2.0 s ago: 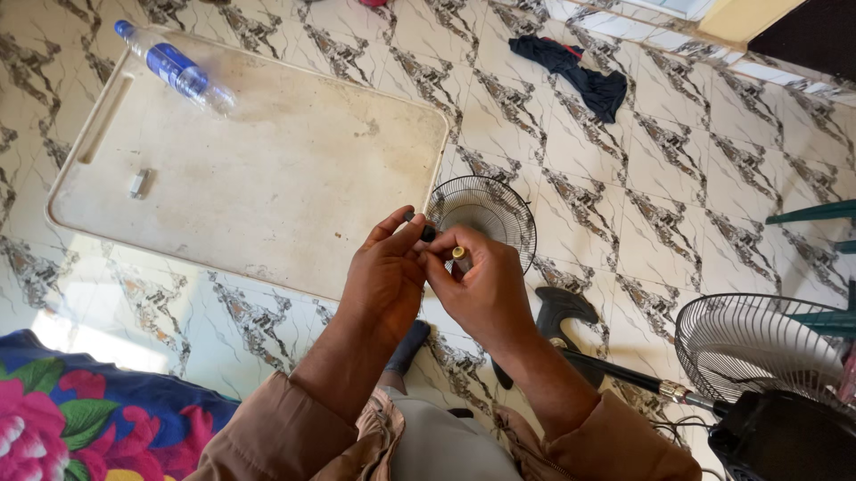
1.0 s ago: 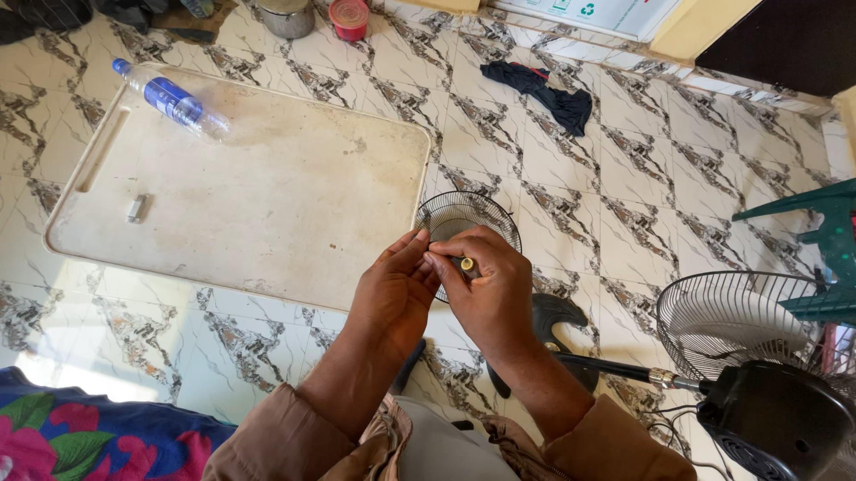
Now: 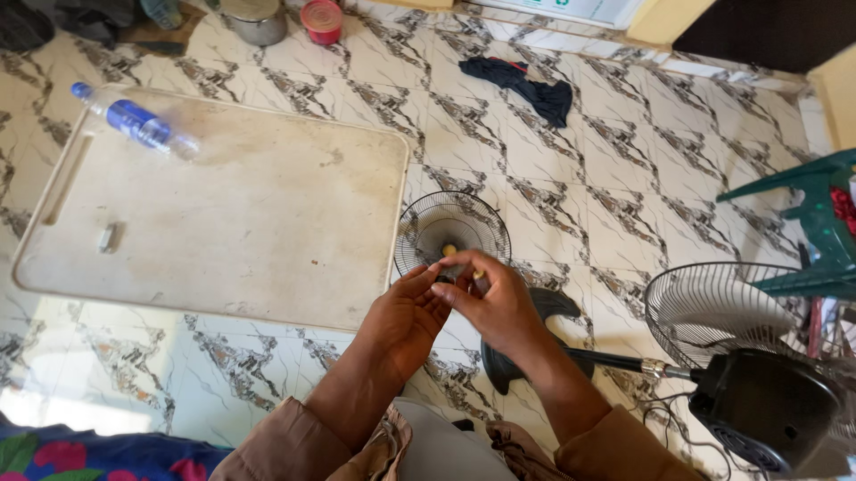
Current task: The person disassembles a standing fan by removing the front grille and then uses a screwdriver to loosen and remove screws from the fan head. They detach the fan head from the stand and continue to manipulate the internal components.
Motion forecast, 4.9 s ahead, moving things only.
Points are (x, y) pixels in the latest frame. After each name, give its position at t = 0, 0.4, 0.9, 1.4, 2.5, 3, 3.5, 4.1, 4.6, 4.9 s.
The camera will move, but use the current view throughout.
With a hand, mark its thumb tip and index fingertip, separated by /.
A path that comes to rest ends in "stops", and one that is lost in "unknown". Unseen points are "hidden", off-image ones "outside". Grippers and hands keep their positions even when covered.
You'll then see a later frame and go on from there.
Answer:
screwdriver with yellow-capped handle: (479, 277) (545, 320) (679, 400) (801, 462) outside outside (830, 437) (807, 429) (799, 424) (796, 423)
small black fan knob: (445, 278) (526, 301) (664, 369) (771, 426) (855, 426) (836, 417) (808, 410) (792, 406) (787, 405) (781, 400)
left hand: (427, 268)/(436, 264) (495, 290)/(514, 298) (635, 349)/(645, 360) (747, 430)/(748, 418) (766, 419)/(785, 400) (769, 414)/(784, 394) (779, 418)/(796, 402) (771, 402)/(792, 399) (770, 405)/(782, 398) (775, 407)/(784, 398)
right hand: (435, 287)/(440, 268) (526, 302)/(535, 285) (675, 372)/(701, 365) (782, 430)/(800, 427) outside (845, 432)/(853, 422) (814, 419)/(828, 409) (794, 415)/(812, 413) (791, 412)/(801, 414) (782, 407)/(788, 413)

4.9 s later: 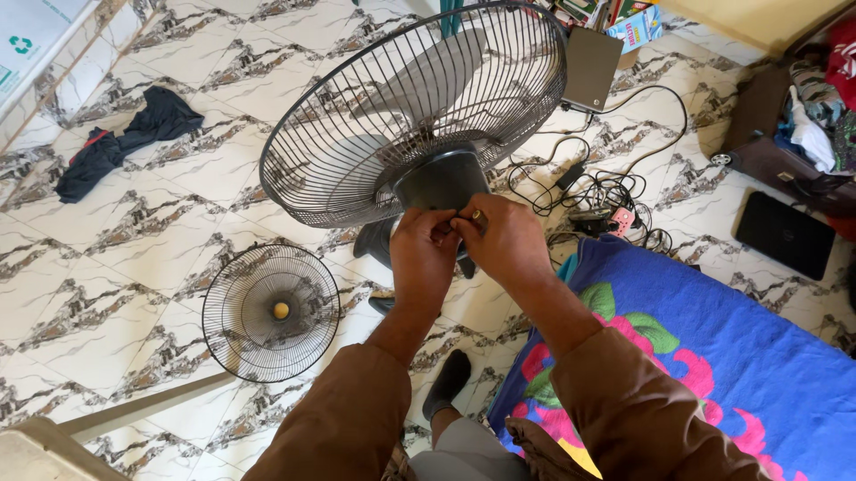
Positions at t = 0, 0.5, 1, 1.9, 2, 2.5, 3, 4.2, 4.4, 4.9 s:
screwdriver with yellow-capped handle: (479, 218) (493, 196) (501, 202) (471, 220) (469, 218) (478, 214) (487, 202) (472, 220) (466, 222) (453, 225)
left hand: (458, 227)/(452, 214) (465, 229)/(454, 213) (461, 224)/(451, 212) (458, 226)/(450, 215) (459, 225)/(449, 215) (450, 221)/(449, 213) (446, 215)/(449, 209) (457, 228)/(449, 217) stops
right hand: (458, 224)/(467, 219) (474, 195)/(483, 198) (474, 202)/(480, 193) (451, 219)/(461, 212) (451, 218)/(459, 212) (463, 215)/(464, 210) (468, 205)/(469, 201) (449, 218)/(478, 223) (450, 206)/(474, 205) (480, 228)/(479, 207)

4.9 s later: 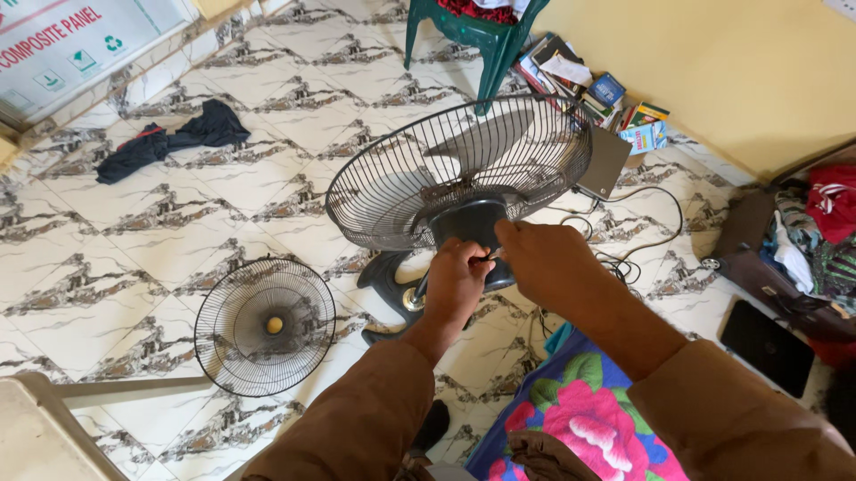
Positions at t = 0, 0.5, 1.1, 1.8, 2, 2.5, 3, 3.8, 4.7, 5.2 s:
left hand: (494, 263)/(484, 256) (491, 265)/(481, 262) (486, 276)/(475, 267) (475, 267)/(479, 262) (476, 266)/(478, 262) (473, 263)/(475, 259) (480, 268)/(475, 264) stops
right hand: (515, 259)/(517, 242) (501, 270)/(501, 243) (499, 271)/(516, 254) (489, 276)/(495, 263) (482, 281)/(503, 258) (492, 271)/(510, 255) (485, 248)/(510, 250) (497, 264)/(515, 255) (483, 277)/(492, 270) (488, 278)/(492, 264)

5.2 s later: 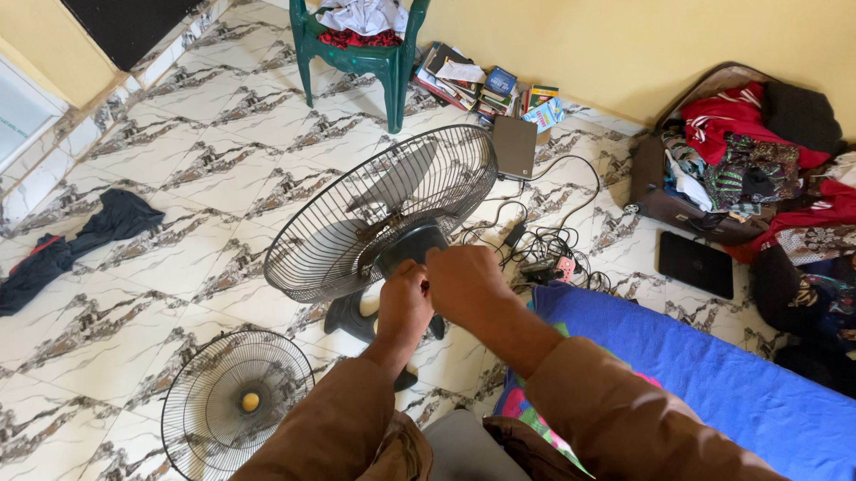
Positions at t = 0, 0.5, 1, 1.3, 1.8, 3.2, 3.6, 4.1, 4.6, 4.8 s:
right hand: (442, 285)/(443, 271) (445, 275)/(439, 269) (443, 281)/(447, 273) (447, 287)/(439, 263) (444, 281)/(457, 257) (458, 284)/(453, 263) (456, 280)/(452, 267) (458, 284)/(451, 274) (449, 294)/(431, 271) (449, 285)/(435, 268)

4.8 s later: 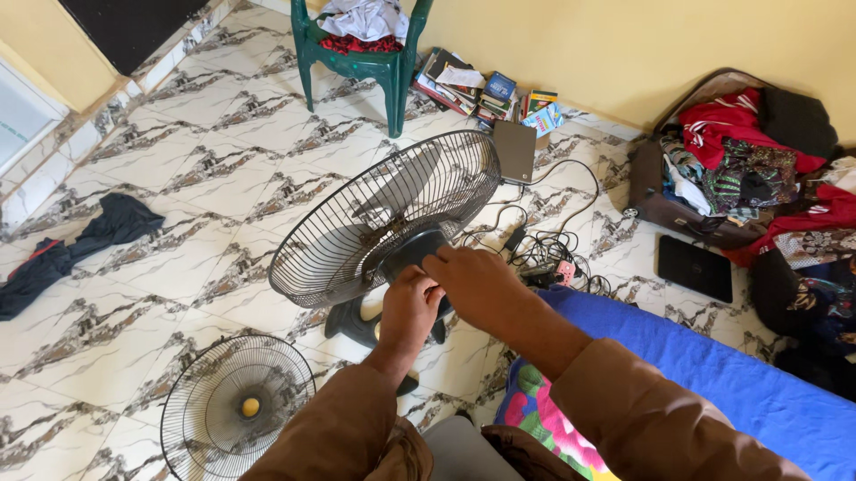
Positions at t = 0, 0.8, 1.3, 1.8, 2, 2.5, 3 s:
right hand: (450, 288)/(436, 272) (459, 293)/(455, 274) (444, 287)/(457, 269) (450, 275)/(469, 265) (456, 294)/(448, 263) (421, 288)/(437, 273) (442, 282)/(446, 271)

